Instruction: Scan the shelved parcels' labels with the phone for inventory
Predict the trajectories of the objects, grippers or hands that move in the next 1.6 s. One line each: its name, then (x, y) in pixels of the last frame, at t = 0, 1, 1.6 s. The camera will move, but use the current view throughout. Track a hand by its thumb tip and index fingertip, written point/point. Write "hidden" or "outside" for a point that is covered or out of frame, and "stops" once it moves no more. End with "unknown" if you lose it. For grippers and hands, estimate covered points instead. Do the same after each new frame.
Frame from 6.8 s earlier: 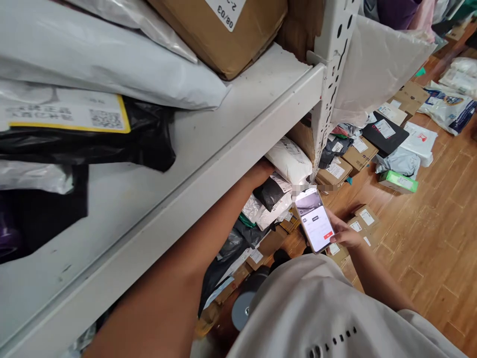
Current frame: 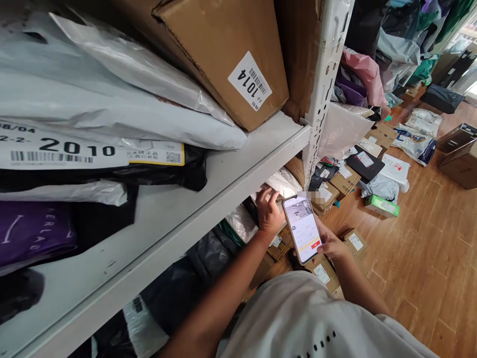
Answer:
smartphone: (303, 228) (282, 208) (282, 209)
right hand: (314, 252)/(299, 214) (290, 210)/(280, 199) (289, 212)/(279, 198)

